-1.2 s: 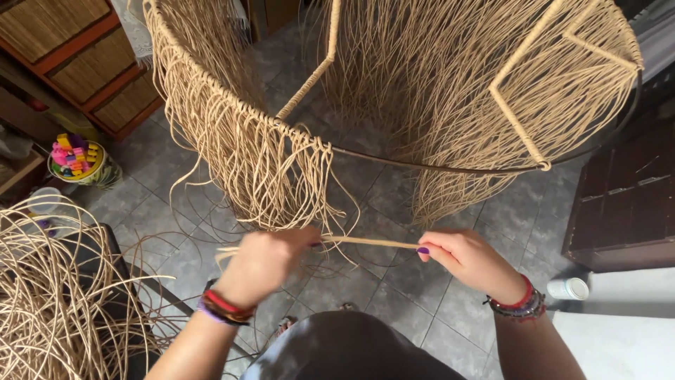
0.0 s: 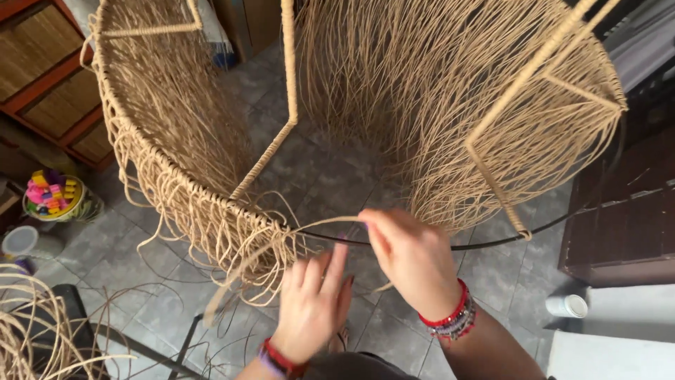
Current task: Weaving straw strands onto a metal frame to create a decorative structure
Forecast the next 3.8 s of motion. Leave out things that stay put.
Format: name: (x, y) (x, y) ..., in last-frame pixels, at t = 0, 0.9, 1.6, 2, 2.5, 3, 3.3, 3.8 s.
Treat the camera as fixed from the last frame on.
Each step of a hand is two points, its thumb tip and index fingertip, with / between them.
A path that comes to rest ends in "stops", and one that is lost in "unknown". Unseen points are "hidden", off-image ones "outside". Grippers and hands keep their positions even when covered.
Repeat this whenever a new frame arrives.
tan straw strand: (335, 220) (392, 275) (376, 266) (373, 266) (370, 257) (363, 261) (366, 267) (364, 267)
left hand: (350, 280)/(344, 244) (385, 263)/(375, 261) (319, 299)/(319, 289) (331, 274)/(327, 250) (202, 243)/(228, 227) (217, 256)/(215, 263) (320, 257)/(342, 252) (285, 277)/(293, 260)
right hand: (370, 222)/(364, 219) (386, 282)/(393, 286) (386, 278)/(379, 290) (375, 280)/(370, 290) (375, 278)/(371, 284) (366, 283)/(360, 283) stops

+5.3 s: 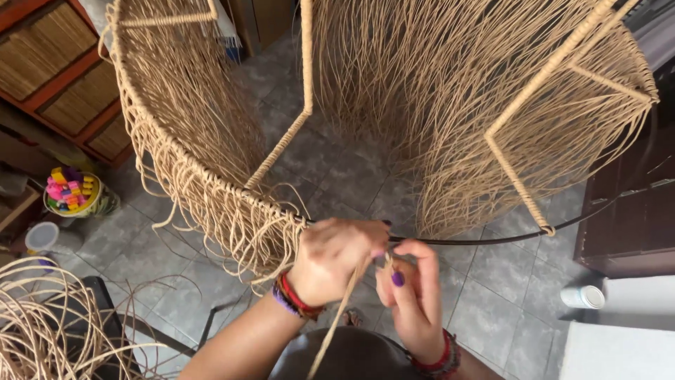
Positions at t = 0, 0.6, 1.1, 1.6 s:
tan straw strand: (364, 266) (363, 229) (356, 223) (340, 252)
left hand: (375, 251)/(382, 244) (350, 189)/(353, 189) (339, 173)/(343, 178) (312, 285)/(329, 305)
right hand: (397, 274)/(391, 251) (375, 267)/(373, 262) (370, 266)/(367, 259) (340, 288)/(342, 286)

